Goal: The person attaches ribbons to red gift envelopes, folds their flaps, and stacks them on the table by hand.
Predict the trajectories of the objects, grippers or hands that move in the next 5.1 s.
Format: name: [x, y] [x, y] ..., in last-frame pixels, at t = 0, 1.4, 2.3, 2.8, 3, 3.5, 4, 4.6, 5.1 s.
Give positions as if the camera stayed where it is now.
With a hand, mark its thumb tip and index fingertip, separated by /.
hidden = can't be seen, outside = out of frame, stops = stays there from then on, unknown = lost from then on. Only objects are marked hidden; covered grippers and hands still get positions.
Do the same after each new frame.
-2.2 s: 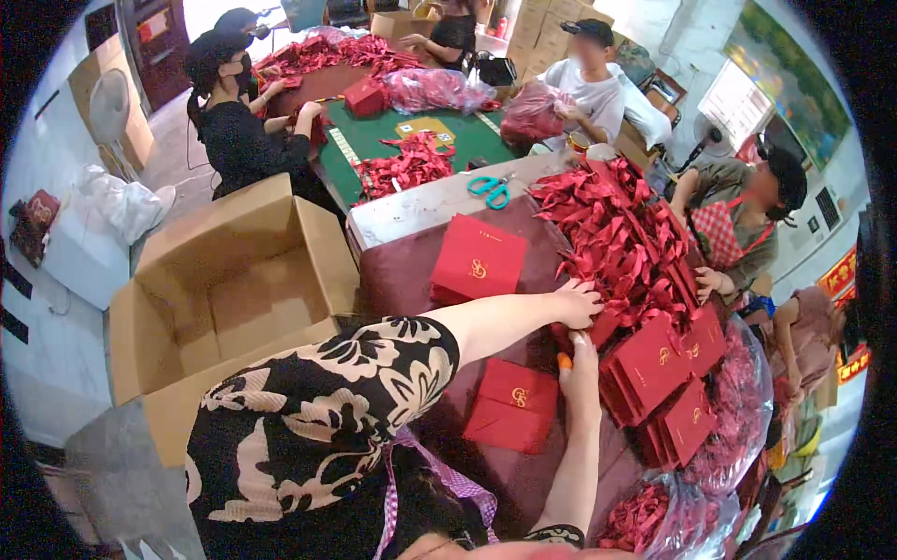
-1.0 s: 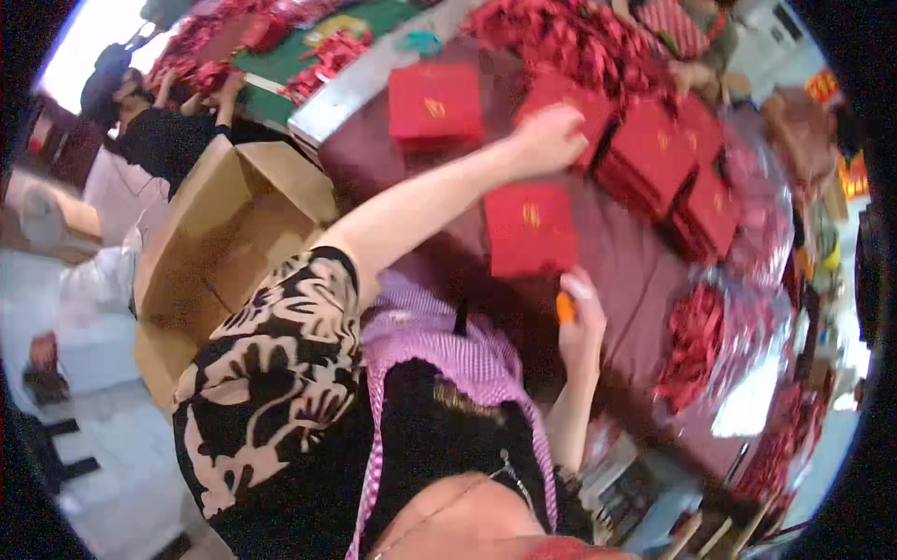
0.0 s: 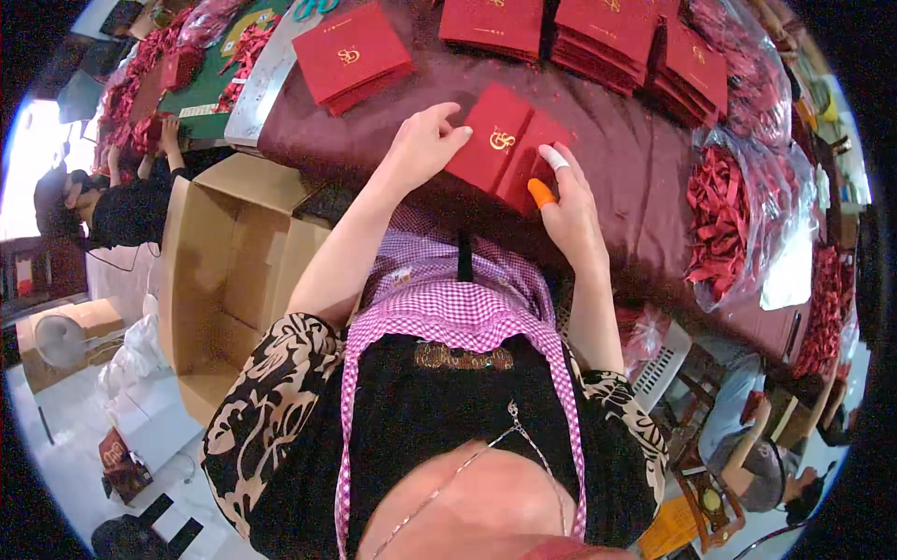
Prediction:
red gift bag with gold logo: [509, 148] [497, 135] [493, 139] [468, 147] [479, 145] [482, 139] [480, 143] [489, 148] [512, 153]
red satin ribbon: hidden hidden [653, 187] [647, 170] [642, 159] [626, 159] [590, 158] [595, 177] [619, 177]
red satin ribbon: hidden hidden [684, 216] [670, 208] [659, 201] [620, 175] stops
red satin ribbon: hidden hidden [676, 198] [661, 188] [651, 184] [637, 158] [637, 158] [637, 158] hidden
left hand: [465, 133]/[451, 106] [447, 129]/[444, 96] [450, 119]/[437, 115] [433, 118]/[420, 104] [444, 117]/[431, 107] [452, 108]/[443, 100] [459, 108]/[449, 97] [474, 114]/[465, 99] [490, 126]/[490, 122]
right hand: [541, 182]/[547, 147] [669, 207]/[672, 187] [582, 141]/[592, 130] [581, 119]/[581, 102] [569, 121]/[569, 116] [545, 96]/[546, 79] [499, 102]/[498, 91] [509, 117]/[506, 103] [522, 114]/[518, 101]

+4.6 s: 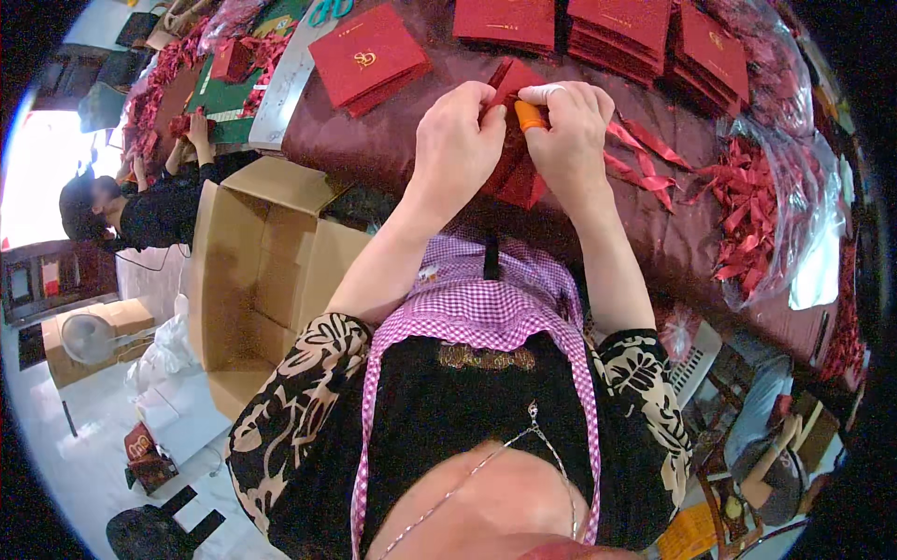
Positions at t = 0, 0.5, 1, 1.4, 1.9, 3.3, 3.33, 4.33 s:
red gift bag with gold logo: [514, 140] [538, 144] [532, 157] [528, 168] [536, 184] [524, 171] [526, 174] [504, 162]
red satin ribbon: [621, 167] [644, 166] [652, 184] [657, 199] [647, 190] [493, 104] [497, 106] [535, 106]
left hand: [498, 106]/[488, 92] [515, 117]/[514, 114] [514, 105]/[516, 93] [513, 115]/[520, 108] [520, 135]/[531, 122] [445, 101]/[448, 96] [442, 101]/[444, 94] [454, 134]/[444, 133]
right hand: [532, 108]/[529, 94] [545, 104]/[541, 91] [545, 103]/[545, 93] [538, 124]/[535, 108] [542, 141]/[545, 131] [554, 107]/[550, 102] [553, 106]/[549, 102] [636, 113]/[627, 100]

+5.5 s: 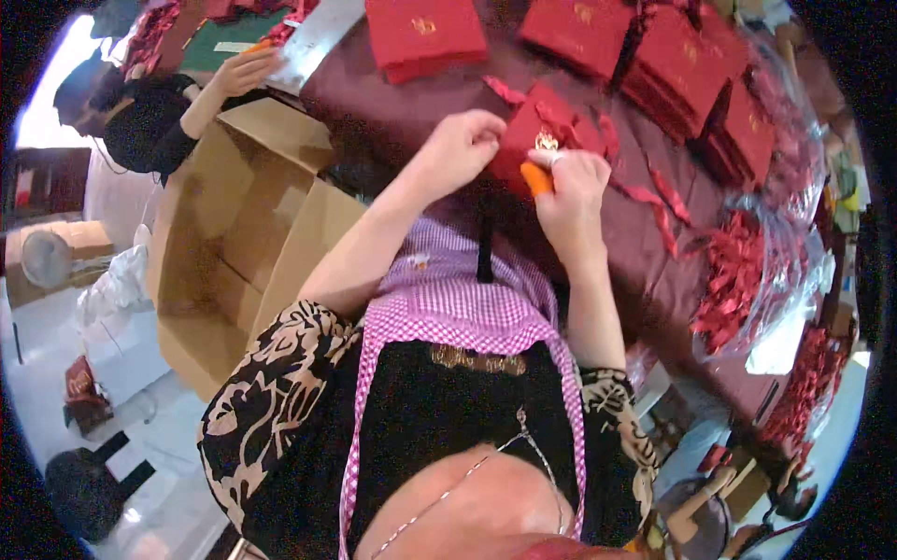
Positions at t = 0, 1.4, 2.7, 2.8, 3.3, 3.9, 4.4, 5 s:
red gift bag with gold logo: [540, 140] [552, 149] [557, 161] [557, 160] [560, 143] [564, 149] stops
red satin ribbon: [549, 115] [545, 113] [529, 109] [528, 108] [552, 113] [557, 116] [559, 117] [571, 118]
left hand: [494, 144]/[503, 129] [531, 149]/[536, 143] [106, 64]/outside [100, 52]/outside [323, 59]/[437, 39] [512, 147]/[513, 133] [515, 152]/[515, 135] [528, 156]/[531, 136]
right hand: [532, 169]/[537, 154] [558, 161]/[561, 146] [567, 171]/[568, 156] [568, 172]/[568, 157] [569, 163]/[573, 153] [565, 171]/[567, 160] [559, 169]/[562, 160] [551, 173]/[558, 164]

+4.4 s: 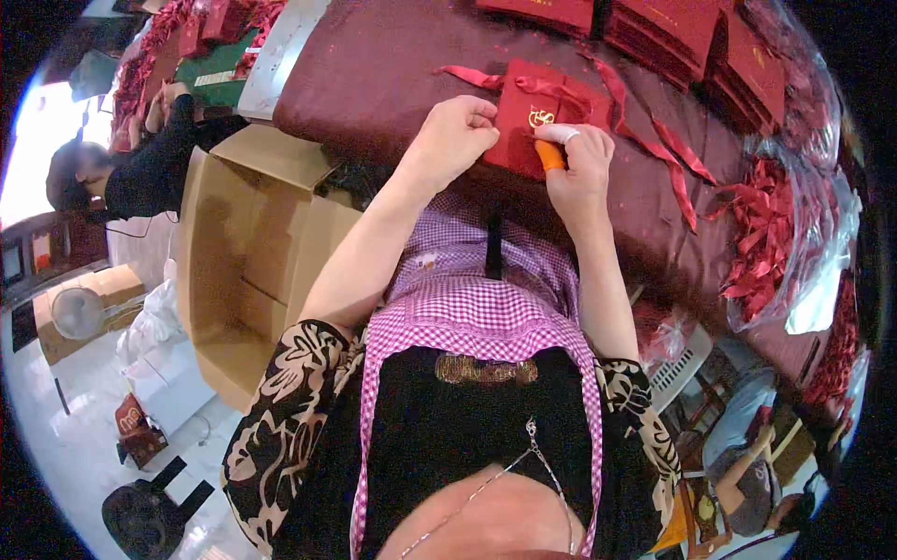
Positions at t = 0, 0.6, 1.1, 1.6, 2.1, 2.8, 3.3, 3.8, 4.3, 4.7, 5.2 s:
red gift bag with gold logo: [547, 119] [546, 113] [548, 105] [544, 97] [536, 94] [532, 93] [530, 88] [537, 95] [547, 203] [553, 223] [513, 199]
red satin ribbon: [533, 84] [543, 83] [543, 82] [543, 82] [542, 90] [528, 72] [528, 71] [545, 72] [544, 120] [485, 151] [519, 148]
left hand: [493, 132]/[492, 113] [504, 135]/[505, 112] [502, 140]/[505, 111] [495, 135]/[496, 113] [495, 146]/[494, 123] [491, 129]/[495, 110] [496, 133]/[498, 108] [499, 129]/[511, 109] [505, 153]/[515, 142] [405, 81]/[411, 77] [472, 161]/[495, 161]
right hand: [545, 143]/[545, 133] [533, 150]/[537, 139] [536, 153]/[536, 141] [523, 152]/[524, 136] [518, 168]/[518, 155] [533, 140]/[531, 126] [519, 145]/[515, 131] [542, 143]/[536, 128] [558, 142]/[542, 128] [580, 174]/[572, 172] [570, 140]/[547, 135]

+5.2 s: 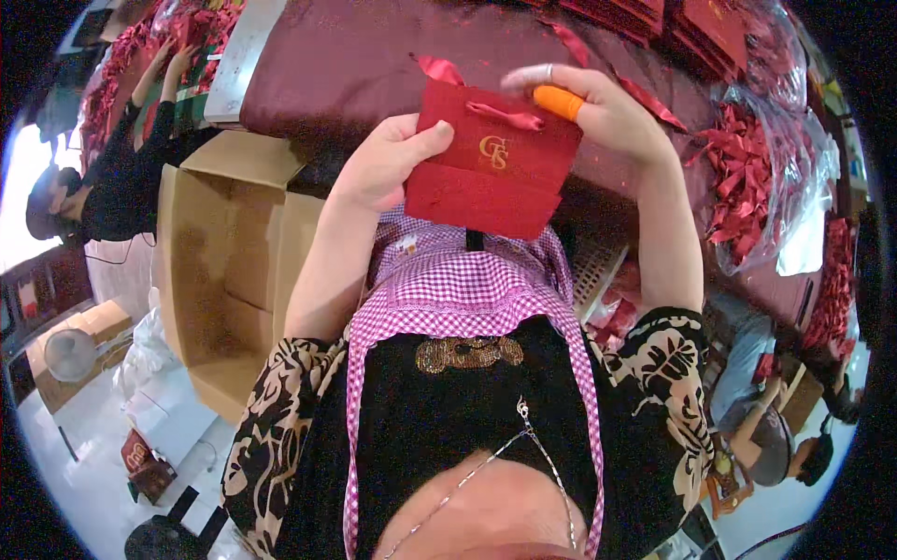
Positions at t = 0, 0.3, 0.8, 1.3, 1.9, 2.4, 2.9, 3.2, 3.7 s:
red gift bag with gold logo: [491, 161] [489, 165] [440, 108] [445, 95] [459, 112] [475, 125] [483, 125] [496, 138] [494, 134]
red satin ribbon: [491, 111] [488, 103] [446, 52] [358, 49] [383, 51] [426, 48] [433, 50] [443, 60] [460, 51]
red satin ribbon: [572, 45] [572, 45] [572, 45] [572, 45] [637, 124] [610, 115] [620, 120] [623, 125] [635, 131]
left hand: [446, 127]/[468, 127] [440, 126]/[460, 125] [382, 66]/[401, 53] [389, 79]/[389, 80] [417, 85]/[414, 76] [457, 89]/[445, 74] [464, 94]/[460, 83] [475, 104]/[476, 90] [476, 91]/[486, 72]
right hand: [540, 97]/[517, 95] [546, 88]/[530, 81] [484, 174]/[463, 112] [564, 51]/[563, 30] [524, 52]/[524, 38] [491, 89]/[495, 75] [499, 96]/[498, 86] [510, 95]/[507, 82] [521, 96]/[519, 85]

